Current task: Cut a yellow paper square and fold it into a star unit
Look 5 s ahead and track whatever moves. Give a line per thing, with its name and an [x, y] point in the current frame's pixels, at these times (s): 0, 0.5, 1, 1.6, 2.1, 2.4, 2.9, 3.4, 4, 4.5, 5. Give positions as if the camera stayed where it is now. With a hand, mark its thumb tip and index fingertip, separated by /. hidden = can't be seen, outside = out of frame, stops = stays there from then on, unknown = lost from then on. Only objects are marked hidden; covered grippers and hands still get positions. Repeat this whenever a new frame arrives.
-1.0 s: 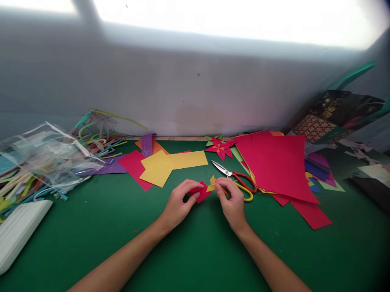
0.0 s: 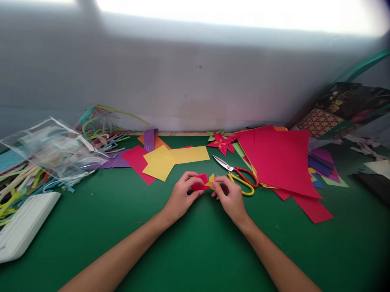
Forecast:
folded red paper unit: [200, 182] [199, 183] [201, 184] [199, 183] [199, 183] [199, 183] [198, 182] [201, 188] [210, 191] [205, 192] [206, 191]
folded yellow paper unit: [211, 182] [210, 182] [209, 184] [208, 184] [208, 184] [207, 184] [209, 181] [209, 178] [206, 179] [199, 180] [199, 180]
left hand: [203, 190]/[205, 186] [203, 190]/[204, 189] [202, 191]/[205, 189] [202, 190]/[204, 187] [202, 190]/[204, 189] [202, 191]/[204, 191] [202, 189]/[200, 175] [197, 189]/[205, 184] [200, 182]/[196, 168] [201, 184]/[196, 165] [199, 182]/[199, 173]
right hand: [213, 182]/[212, 184] [213, 183]/[211, 186] [211, 186]/[209, 189] [213, 183]/[211, 188] [213, 184]/[211, 188] [212, 184]/[211, 188] [214, 183]/[213, 180] [206, 188]/[199, 188] [205, 188]/[207, 191] [203, 194]/[204, 177] [206, 191]/[206, 177]

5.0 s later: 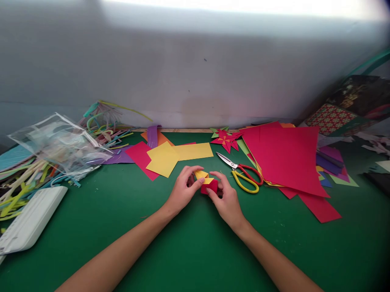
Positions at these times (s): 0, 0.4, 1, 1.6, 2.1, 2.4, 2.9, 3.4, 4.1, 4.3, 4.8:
folded red paper unit: [210, 187] [215, 181] [216, 180] [216, 181] [217, 181] [215, 183] [214, 183] [212, 184] [212, 184] [212, 184] [215, 184]
folded yellow paper unit: [203, 177] [205, 186] [203, 185] [205, 186] [207, 186] [203, 184] [202, 177] [201, 176] [201, 177] [201, 177] [205, 182]
left hand: [203, 178]/[203, 170] [204, 180]/[208, 176] [208, 186]/[207, 175] [204, 181]/[202, 183] [206, 183]/[206, 187] [204, 181]/[204, 184] [203, 178]/[198, 186] [204, 179]/[198, 190] [204, 181]/[202, 188] [205, 182]/[200, 189] [199, 175]/[198, 166]
right hand: [209, 188]/[210, 174] [220, 181]/[214, 180] [219, 179]/[218, 172] [216, 181]/[218, 179] [217, 181]/[218, 177] [215, 182]/[216, 180] [214, 182]/[218, 182] [212, 183]/[212, 177] [211, 184]/[212, 178] [211, 185]/[211, 178] [216, 181]/[214, 174]

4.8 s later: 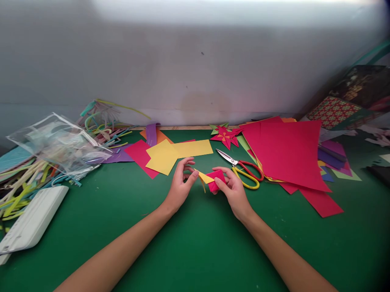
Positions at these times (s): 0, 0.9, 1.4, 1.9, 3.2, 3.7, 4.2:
left hand: [199, 172]/[198, 163] [203, 177]/[203, 172] [203, 176]/[204, 170] [205, 178]/[206, 170] [204, 176]/[207, 170] [202, 174]/[200, 174] [205, 180]/[203, 163]
right hand: [216, 177]/[214, 170] [213, 187]/[211, 170] [214, 178]/[206, 173] [214, 179]/[208, 171] [213, 180]/[208, 173] [212, 182]/[207, 174] [213, 179]/[210, 172]

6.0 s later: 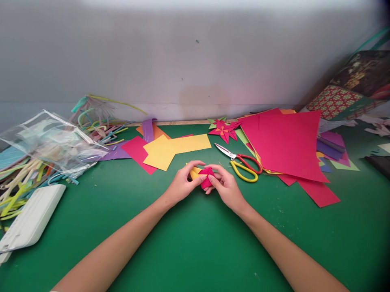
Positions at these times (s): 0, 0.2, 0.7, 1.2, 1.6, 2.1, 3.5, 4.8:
folded red paper unit: [207, 177] [206, 178] [207, 176] [206, 176] [208, 180] [207, 181] [213, 171] [214, 173]
right hand: [209, 175]/[205, 169] [208, 176]/[204, 169] [209, 174]/[206, 168] [208, 175]/[206, 168] [210, 173]/[209, 178] [209, 174]/[210, 181] [228, 164]/[214, 164] [215, 170]/[212, 169]

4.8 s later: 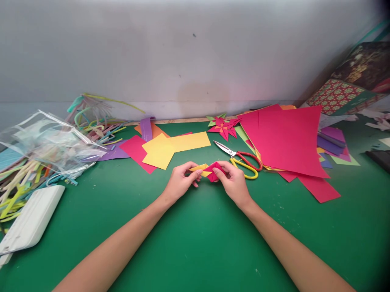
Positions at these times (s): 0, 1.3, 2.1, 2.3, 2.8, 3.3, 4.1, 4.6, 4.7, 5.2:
folded yellow paper unit: [200, 170] [199, 171] [197, 170] [197, 172] [197, 172] [201, 175] [200, 179] [202, 176] [202, 176] [200, 179]
left hand: [203, 171]/[203, 171] [204, 174]/[207, 170] [205, 174]/[204, 166] [205, 174]/[204, 172] [205, 175]/[204, 173] [202, 169]/[202, 176] [202, 171]/[202, 179] [201, 171]/[202, 178] [202, 171]/[202, 178] [201, 170]/[198, 180]
right hand: [215, 168]/[212, 167] [217, 166]/[211, 164] [212, 171]/[209, 161] [212, 171]/[208, 163] [211, 172]/[208, 164] [212, 171]/[209, 164] [204, 178]/[206, 170] [206, 175]/[210, 171] [206, 176]/[210, 171] [204, 178]/[208, 174]

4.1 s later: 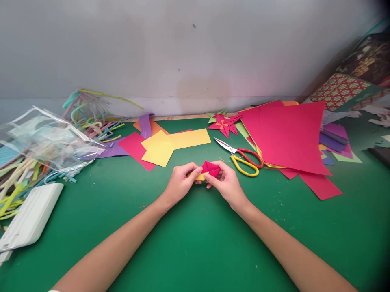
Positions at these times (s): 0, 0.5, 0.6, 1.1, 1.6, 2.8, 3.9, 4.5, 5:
right hand: [204, 175]/[206, 167] [206, 173]/[210, 169] [206, 173]/[210, 168] [204, 176]/[208, 172] [207, 172]/[209, 169] [210, 170]/[210, 167] [208, 171]/[209, 170] stops

